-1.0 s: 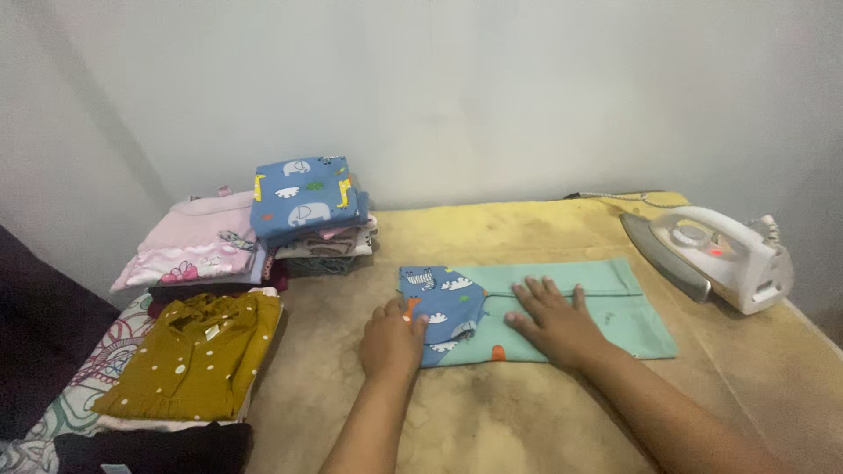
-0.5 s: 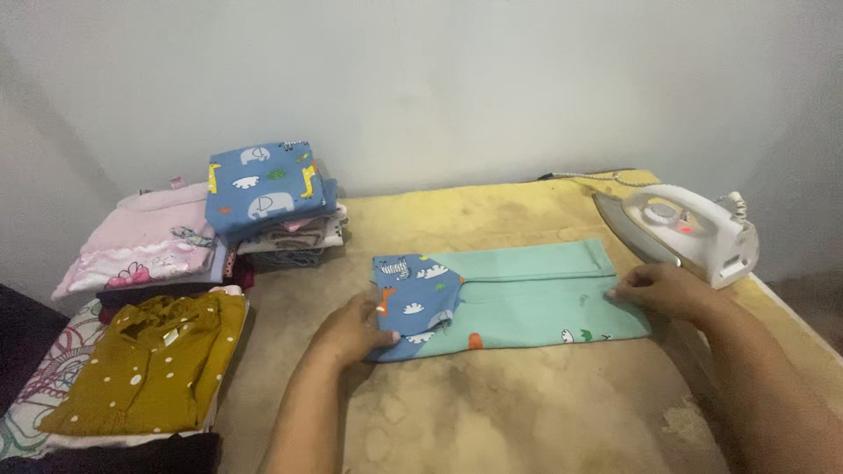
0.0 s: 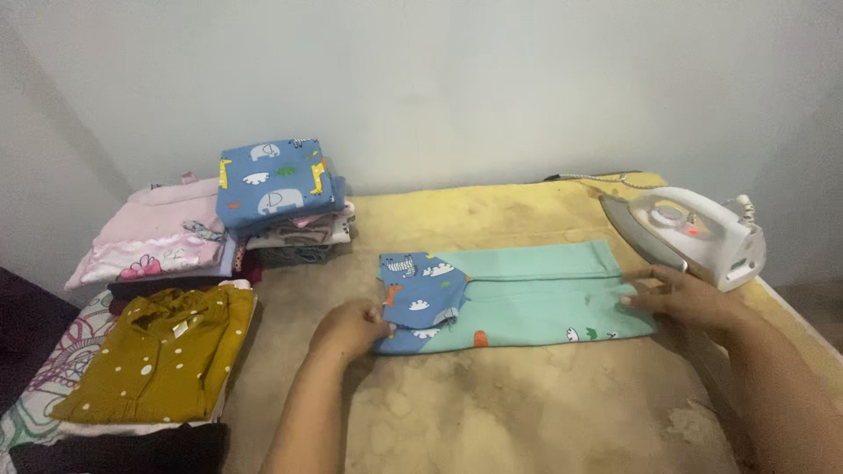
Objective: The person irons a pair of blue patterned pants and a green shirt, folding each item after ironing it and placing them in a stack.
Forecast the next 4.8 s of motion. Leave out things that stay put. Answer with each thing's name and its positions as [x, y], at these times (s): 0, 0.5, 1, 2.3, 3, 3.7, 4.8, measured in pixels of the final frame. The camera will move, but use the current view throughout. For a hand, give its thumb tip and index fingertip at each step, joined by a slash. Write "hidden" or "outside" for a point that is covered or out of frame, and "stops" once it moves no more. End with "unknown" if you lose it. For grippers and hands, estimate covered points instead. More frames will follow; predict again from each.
green and blue child's shirt: [511, 299] [509, 295] [511, 301] [511, 306] [506, 301] [511, 307] [536, 301]
left hand: [391, 332]/[373, 333] [382, 323]/[371, 313] [369, 323]/[358, 315] [384, 255]/[373, 247] [435, 275]/[399, 256] [409, 320]/[396, 315] [564, 285]/[545, 259]
right hand: [623, 300]/[630, 284] [625, 314]/[624, 286] [628, 295]/[637, 268] [551, 314]/[557, 274] [555, 311]/[566, 271] [429, 295]/[443, 263] [618, 260]/[555, 256]

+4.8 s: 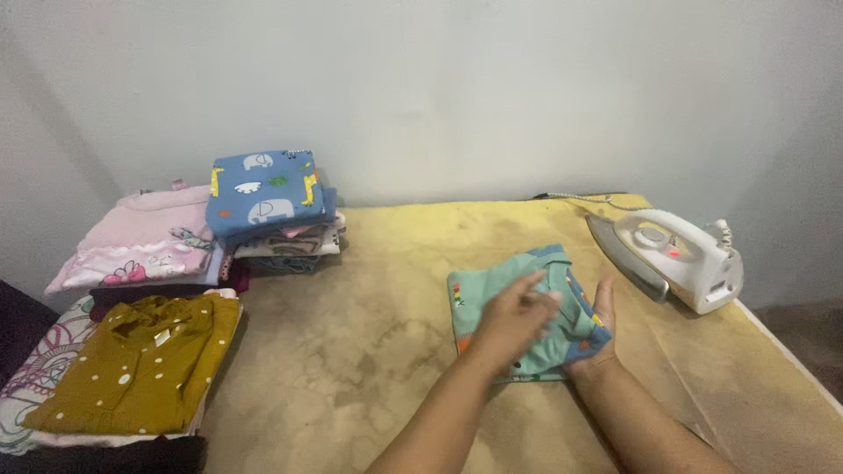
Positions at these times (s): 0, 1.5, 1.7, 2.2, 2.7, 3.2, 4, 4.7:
green and blue child's shirt: [527, 313] [515, 326] [522, 324] [469, 312] [80, 434] outside outside outside
left hand: [554, 299]/[537, 272] [474, 299]/[447, 301] [474, 291]/[474, 303] [412, 270]/[454, 271] outside outside outside outside
right hand: [609, 275]/[546, 269] [522, 299]/[542, 268] [567, 269]/[572, 255] [564, 269]/[556, 260] [455, 345]/[447, 313] [462, 352]/[451, 331] stops

